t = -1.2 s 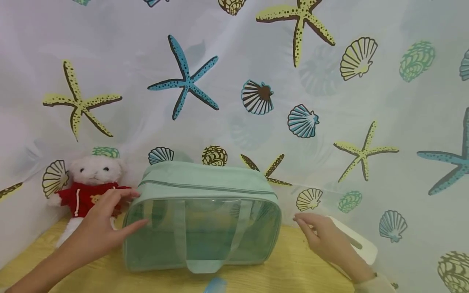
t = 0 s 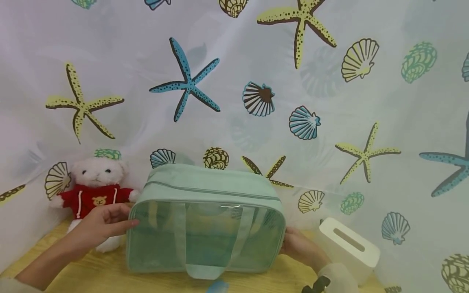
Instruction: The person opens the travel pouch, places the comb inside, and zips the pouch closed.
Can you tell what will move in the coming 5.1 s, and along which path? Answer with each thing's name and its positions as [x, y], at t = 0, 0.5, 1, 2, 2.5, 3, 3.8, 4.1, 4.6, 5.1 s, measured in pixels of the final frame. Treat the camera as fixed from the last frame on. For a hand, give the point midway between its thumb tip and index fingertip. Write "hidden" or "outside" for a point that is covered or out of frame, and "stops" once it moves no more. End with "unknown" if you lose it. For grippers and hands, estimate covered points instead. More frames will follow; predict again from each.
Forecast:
right hand: [255, 224] [264, 219] [271, 217] [276, 209] [276, 201] [274, 198] [271, 195] [268, 194] [263, 192] [260, 191]

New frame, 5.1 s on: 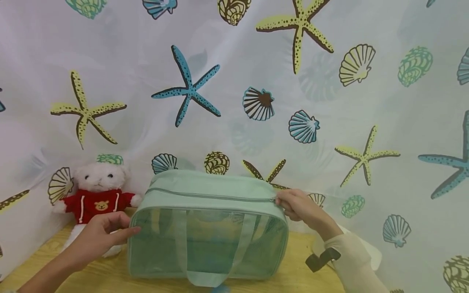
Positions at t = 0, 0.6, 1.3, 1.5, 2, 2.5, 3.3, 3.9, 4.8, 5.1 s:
right hand: [261, 194] [255, 192] [249, 190] [248, 189] [241, 187] [233, 186] [220, 186] [206, 186] [186, 184] [178, 182]

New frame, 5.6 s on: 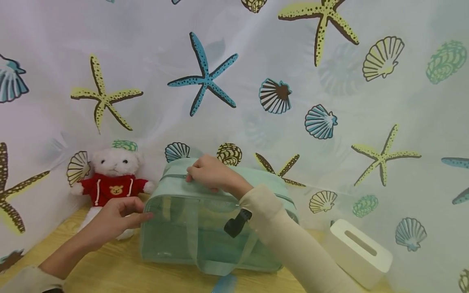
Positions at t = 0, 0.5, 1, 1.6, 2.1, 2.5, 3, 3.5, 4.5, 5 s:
left hand: [146, 208] [146, 208] [147, 206] [187, 180] [198, 184] stops
right hand: [180, 172] [169, 170] [170, 174] [190, 183] [203, 185] [213, 188] [227, 194] [242, 198] [259, 196] [224, 242]

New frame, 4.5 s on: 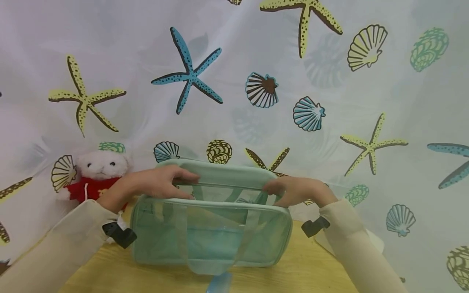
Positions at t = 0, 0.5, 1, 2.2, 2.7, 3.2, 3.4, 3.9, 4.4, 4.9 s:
light blue comb: [219, 284] [219, 284] [215, 284] hidden hidden hidden [247, 285] [247, 200] [236, 186] [219, 199]
right hand: [250, 192] [213, 240] [209, 292] [205, 286] outside [226, 289] [228, 276] [253, 189] [237, 171] [214, 180]

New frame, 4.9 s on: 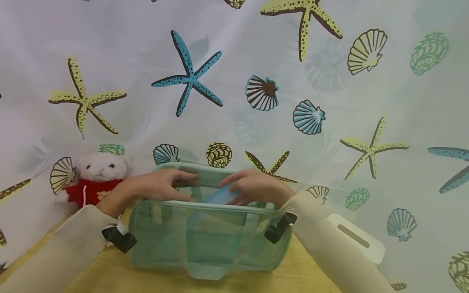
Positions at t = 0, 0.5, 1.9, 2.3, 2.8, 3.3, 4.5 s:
light blue comb: [218, 202] [214, 211] [215, 229] [220, 232] [218, 247] stops
right hand: [214, 183] [208, 190] [215, 204] [226, 210] [221, 198] [185, 187] [170, 181]

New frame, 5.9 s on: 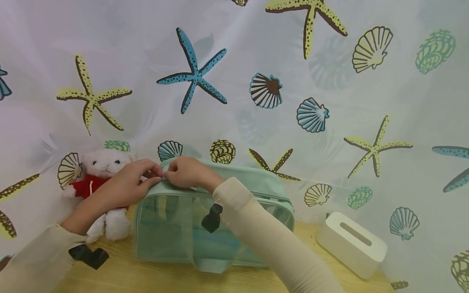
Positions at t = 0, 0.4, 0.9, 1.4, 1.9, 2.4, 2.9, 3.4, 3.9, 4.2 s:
right hand: [166, 174] [168, 173] [172, 174] [182, 174] [190, 176] [195, 176] [202, 175] [206, 176] [214, 177] [220, 178]

